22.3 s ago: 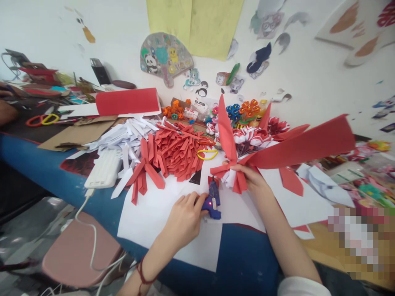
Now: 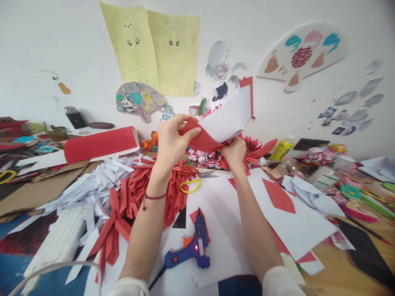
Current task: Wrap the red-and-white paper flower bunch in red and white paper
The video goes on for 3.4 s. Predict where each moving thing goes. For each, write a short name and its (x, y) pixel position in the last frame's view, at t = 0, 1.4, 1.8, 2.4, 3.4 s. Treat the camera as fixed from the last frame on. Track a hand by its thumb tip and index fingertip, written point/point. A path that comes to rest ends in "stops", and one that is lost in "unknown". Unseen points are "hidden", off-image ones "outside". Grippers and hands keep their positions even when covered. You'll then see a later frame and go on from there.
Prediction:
red-and-white paper flower bouquet with wrapping: (222, 122) (254, 140) (261, 134) (226, 114) (204, 123)
left hand: (201, 128)/(195, 125) (297, 225)/(287, 216) (280, 199)/(277, 207) (199, 118)/(198, 117) (182, 117)/(179, 119)

